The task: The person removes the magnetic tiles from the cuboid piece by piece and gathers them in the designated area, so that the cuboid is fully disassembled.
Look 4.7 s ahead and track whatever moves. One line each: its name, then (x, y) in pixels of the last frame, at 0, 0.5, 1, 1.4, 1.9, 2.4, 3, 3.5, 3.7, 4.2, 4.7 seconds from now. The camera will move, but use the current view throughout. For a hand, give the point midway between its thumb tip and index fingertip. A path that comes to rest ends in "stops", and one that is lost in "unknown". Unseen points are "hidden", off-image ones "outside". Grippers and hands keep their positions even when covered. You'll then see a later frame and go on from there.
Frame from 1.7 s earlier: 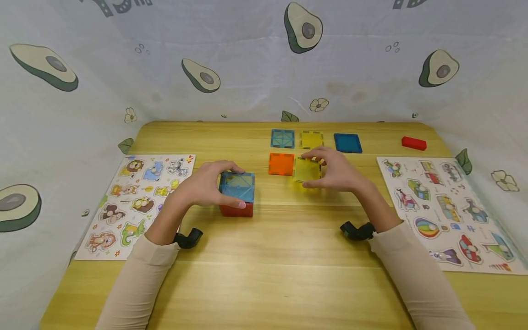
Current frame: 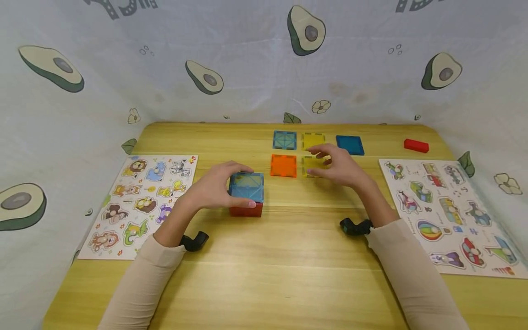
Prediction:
light blue square magnetic tile: (247, 187) (254, 187) (256, 186) (257, 186) (257, 186) (259, 186) (264, 186) (282, 178) (293, 175) (324, 170) (343, 168)
red square magnetic tile: (246, 210) (254, 209) (258, 210) stops
right hand: (318, 161) (293, 172) (280, 187) (276, 190) (276, 190) (276, 189) (279, 187) (296, 179) (307, 177) (340, 173) (359, 172)

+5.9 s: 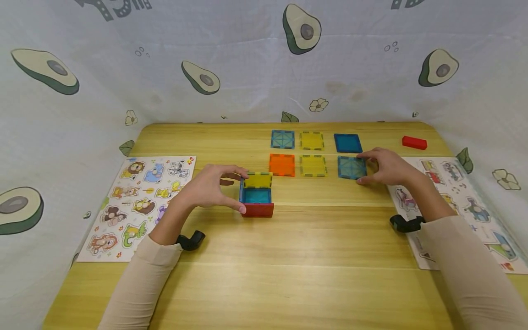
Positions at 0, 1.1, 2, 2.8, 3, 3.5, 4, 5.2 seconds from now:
red square magnetic tile: (258, 210) (253, 207) (249, 200) (248, 200) (249, 200) (262, 193) (279, 190) (282, 195)
yellow square magnetic tile: (258, 181) (254, 177) (249, 172) (249, 172) (249, 172) (249, 171) (249, 171) (244, 172)
dark blue square magnetic tile: (257, 196) (254, 193) (249, 187) (248, 187) (249, 187) (245, 192) (249, 192) (245, 193)
light blue square magnetic tile: (242, 191) (238, 188) (234, 181) (233, 181) (234, 181) (234, 184) (234, 184) (229, 185)
left hand: (256, 193) (251, 190) (247, 180) (247, 178) (247, 177) (248, 183) (245, 182) (239, 184)
right hand: (368, 170) (305, 186) (272, 194) (262, 197) (264, 198) (279, 191) (294, 187) (293, 198)

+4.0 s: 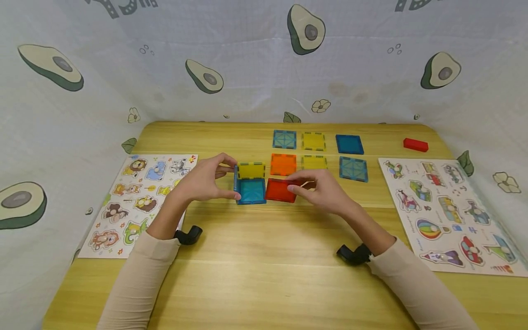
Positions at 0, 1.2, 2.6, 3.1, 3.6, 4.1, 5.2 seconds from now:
yellow square magnetic tile: (252, 171) (246, 172) (247, 173) (246, 172) (246, 172) (248, 172) (265, 170)
right hand: (296, 186) (295, 197) (277, 171) (268, 170) (260, 169) (263, 169) (282, 166)

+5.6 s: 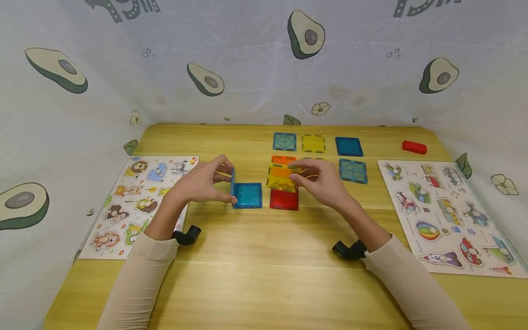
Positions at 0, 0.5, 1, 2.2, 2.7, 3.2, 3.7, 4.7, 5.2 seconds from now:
yellow square magnetic tile: (282, 179) (310, 187) (323, 193) (323, 199) stops
right hand: (299, 172) (326, 178) (337, 185) (322, 186) (291, 181) (266, 184) (258, 187) (252, 192) (253, 192)

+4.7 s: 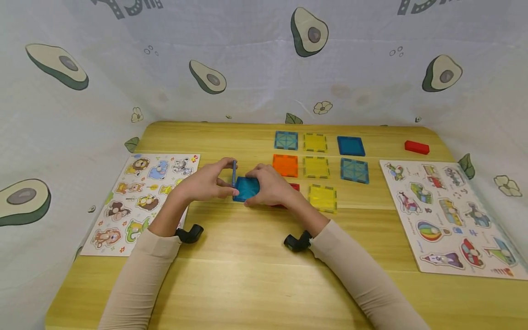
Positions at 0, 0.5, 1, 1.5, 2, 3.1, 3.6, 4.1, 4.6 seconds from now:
dark blue square magnetic tile: (247, 189) (247, 190) (260, 189) (292, 182) (323, 182) (359, 195) (360, 199) stops
light blue square magnetic tile: (234, 179) (233, 180) (233, 182) (233, 182) (233, 181) (233, 181) (233, 181) (235, 183) (253, 192)
left hand: (247, 176) (246, 178) (245, 179) (245, 180) (245, 181) (246, 182) (245, 182) (247, 183) (272, 194)
right hand: (253, 191) (254, 191) (265, 189) (298, 183) (331, 183) (367, 197) (367, 201) stops

